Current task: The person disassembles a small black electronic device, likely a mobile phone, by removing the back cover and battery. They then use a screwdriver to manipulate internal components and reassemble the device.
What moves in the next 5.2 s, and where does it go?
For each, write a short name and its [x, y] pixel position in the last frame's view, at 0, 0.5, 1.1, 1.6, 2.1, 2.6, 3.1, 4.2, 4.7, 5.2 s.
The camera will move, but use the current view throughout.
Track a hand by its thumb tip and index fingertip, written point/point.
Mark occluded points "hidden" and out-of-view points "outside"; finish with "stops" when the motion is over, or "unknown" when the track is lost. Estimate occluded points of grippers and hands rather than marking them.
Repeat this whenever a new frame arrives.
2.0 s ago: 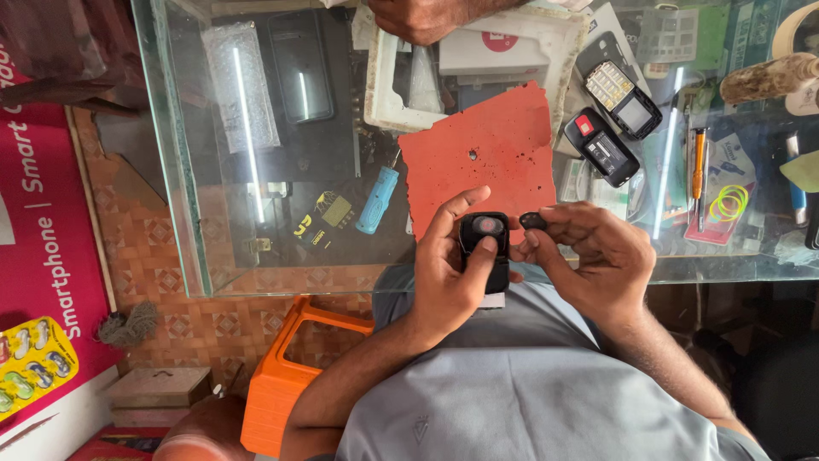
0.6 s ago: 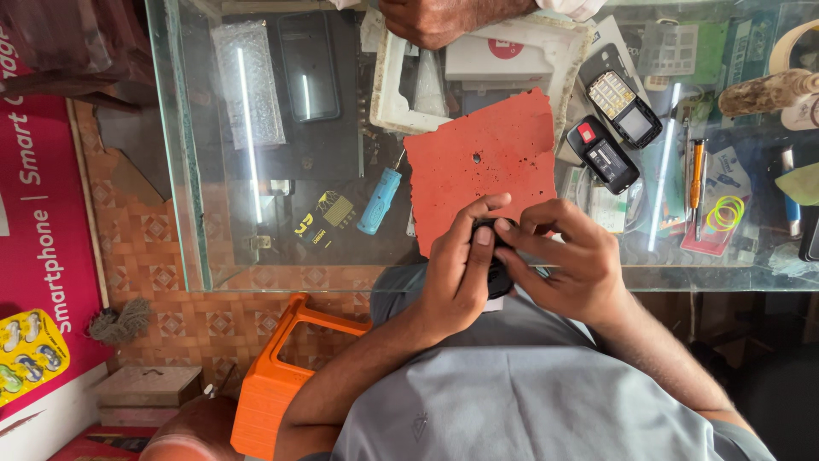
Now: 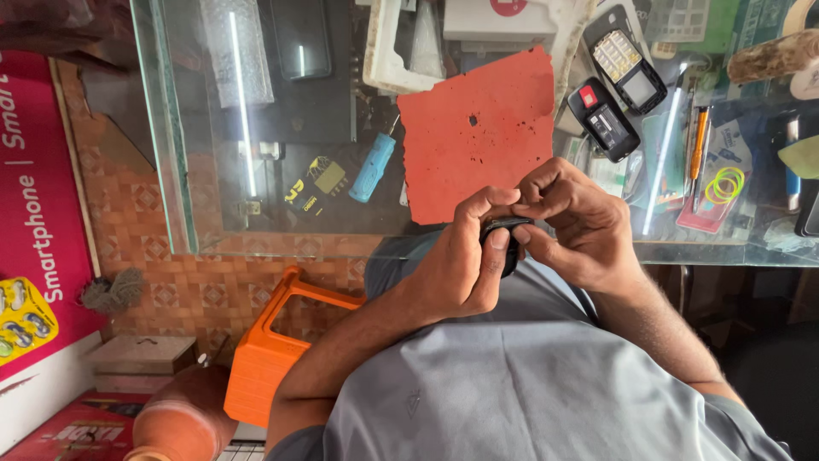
black opened phone body: [504, 248] [496, 264] [496, 257] [495, 242] [503, 243] [507, 243] [509, 246] [525, 256] [563, 270] [591, 274]
small round black speaker: hidden hidden hidden hidden [512, 213] [515, 213] [515, 216] [535, 229] hidden hidden
left hand: [508, 236]/[512, 194] [495, 240]/[494, 200] [483, 237]/[474, 192] [477, 219]/[505, 196] [487, 214]/[519, 206] [500, 222]/[517, 208] [497, 226]/[517, 201] [521, 230]/[537, 222] [565, 249]/[571, 234] [592, 250]/[600, 232]
right hand: [518, 235]/[531, 224] [512, 236]/[522, 229] [506, 219]/[487, 219] [501, 209]/[500, 202] [518, 200]/[518, 190] [521, 211]/[526, 196] [524, 208]/[526, 193] [542, 218]/[542, 208] [580, 235]/[582, 226] [598, 233]/[598, 221]

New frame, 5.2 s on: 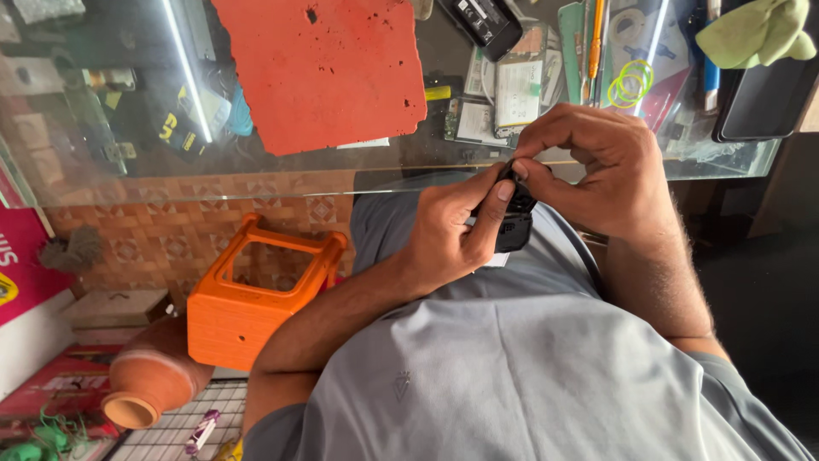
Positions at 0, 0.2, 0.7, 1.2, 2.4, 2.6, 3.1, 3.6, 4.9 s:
black opened phone body: [514, 213] [513, 200] [506, 186] [487, 177] [449, 165] [458, 167] stops
left hand: [512, 185]/[524, 162] [502, 171]/[511, 152] [490, 165]/[489, 135] [474, 162]/[471, 129] [439, 139]/[447, 101] [441, 144]/[449, 105] [440, 138]/[452, 104] [446, 134]/[457, 111] [450, 141]/[451, 119]
right hand: [522, 163]/[521, 147] [512, 142]/[513, 130] [500, 146]/[506, 142] [476, 132]/[478, 136] [445, 118]/[453, 107] [463, 120]/[471, 92] [458, 118]/[463, 103] [484, 117]/[466, 101] [453, 110]/[461, 97]

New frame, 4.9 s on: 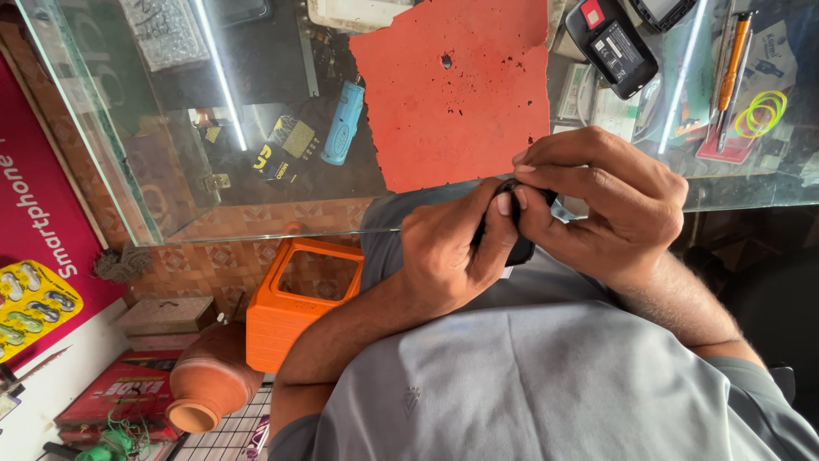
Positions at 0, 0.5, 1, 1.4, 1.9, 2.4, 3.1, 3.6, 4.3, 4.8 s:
left hand: [509, 195]/[510, 176] [508, 198]/[510, 176] [502, 207]/[512, 176] [508, 204]/[515, 168] [512, 204]/[516, 171] [508, 204]/[515, 172] [503, 192]/[513, 170] [514, 201]/[526, 187] [510, 209]/[526, 179] [511, 200]/[523, 179]
right hand: [515, 172]/[525, 163] [531, 178]/[533, 166] [524, 185]/[536, 177] [527, 189]/[538, 179] [536, 183]/[540, 169] [525, 190]/[535, 173] [526, 195]/[536, 181] [535, 199]/[546, 184] [536, 193]/[543, 179] [525, 194]/[537, 183]

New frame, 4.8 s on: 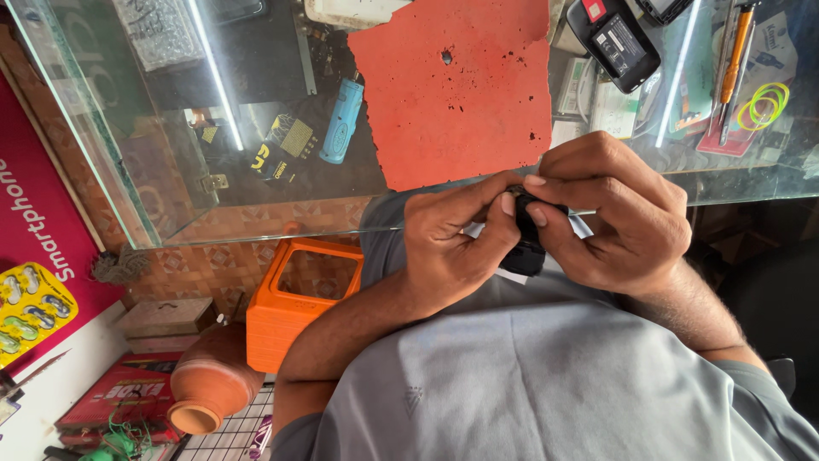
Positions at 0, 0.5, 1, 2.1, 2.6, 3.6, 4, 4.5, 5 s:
left hand: [513, 197]/[525, 175] [519, 211]/[530, 171] [507, 203]/[518, 150] [514, 209]/[525, 167] [515, 215]/[522, 169] [513, 216]/[526, 173] [515, 208]/[521, 173] [517, 214]/[525, 177] [512, 212]/[518, 178]
right hand: [527, 190]/[540, 179] [539, 185]/[553, 169] [545, 173]/[546, 177] [531, 183]/[543, 174] [529, 185]/[543, 170] [529, 188]/[542, 178] [525, 191]/[541, 180] [537, 190]/[546, 180] [524, 198]/[542, 184]

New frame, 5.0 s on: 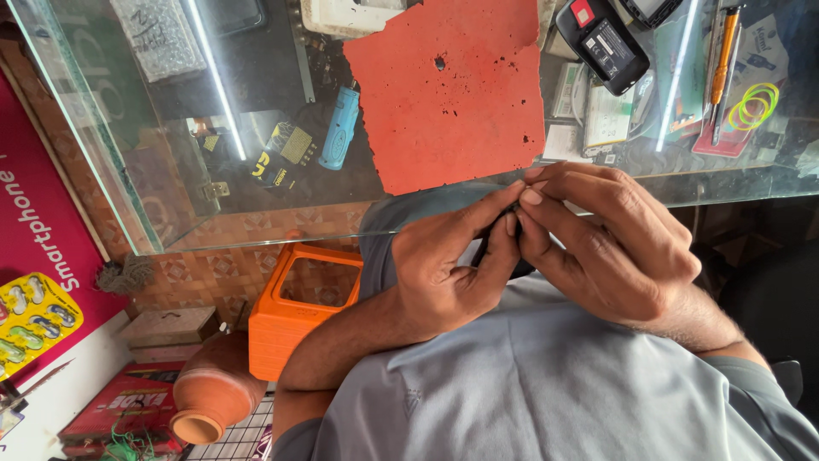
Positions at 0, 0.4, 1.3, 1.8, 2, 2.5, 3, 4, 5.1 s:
black opened phone body: [516, 239] [520, 239] [516, 237] [506, 261] [502, 255] [512, 236] [497, 219] [494, 207] [511, 218]
left hand: [505, 216]/[509, 184] [511, 215]/[512, 183] [509, 221]/[511, 185] [511, 252]/[501, 236] [515, 242]/[504, 225] [502, 202]/[501, 196] [487, 197]/[500, 169] [475, 193]/[495, 146] [512, 212]/[514, 161]
right hand: [516, 203]/[533, 189] [523, 201]/[538, 193] [533, 220]/[552, 214] [517, 253]/[560, 250] [525, 239]/[556, 236] [519, 193]/[537, 181] [512, 192]/[514, 175] [506, 225]/[511, 212] [537, 178]/[554, 177]

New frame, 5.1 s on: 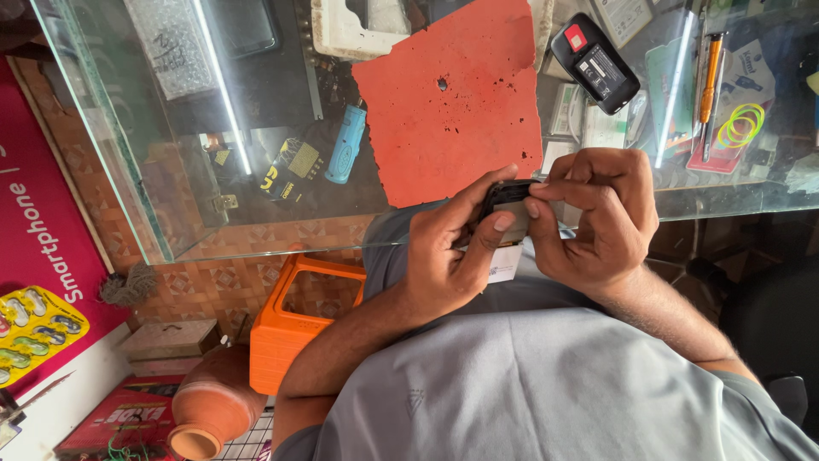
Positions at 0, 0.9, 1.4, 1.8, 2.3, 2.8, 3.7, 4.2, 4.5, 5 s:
black opened phone body: [507, 223] [504, 225] [507, 223] [522, 226] [518, 231] [519, 230] [517, 220] [503, 215] [502, 216] [481, 207]
left hand: [507, 217]/[509, 168] [504, 219]/[513, 191] [504, 223]/[514, 193] [507, 228]/[526, 202] [514, 238]/[522, 208] [511, 231]/[523, 202] [506, 211]/[516, 184] [493, 200]/[506, 162] [493, 199]/[506, 162] [440, 166]/[481, 139]
right hand: [532, 185]/[547, 183] [526, 205]/[533, 194] [521, 220]/[527, 186] [524, 228]/[532, 211] [532, 224]/[526, 211] [538, 221]/[528, 207] [528, 195]/[520, 181] [522, 200]/[507, 154] [520, 205]/[503, 155] [480, 275]/[477, 194]

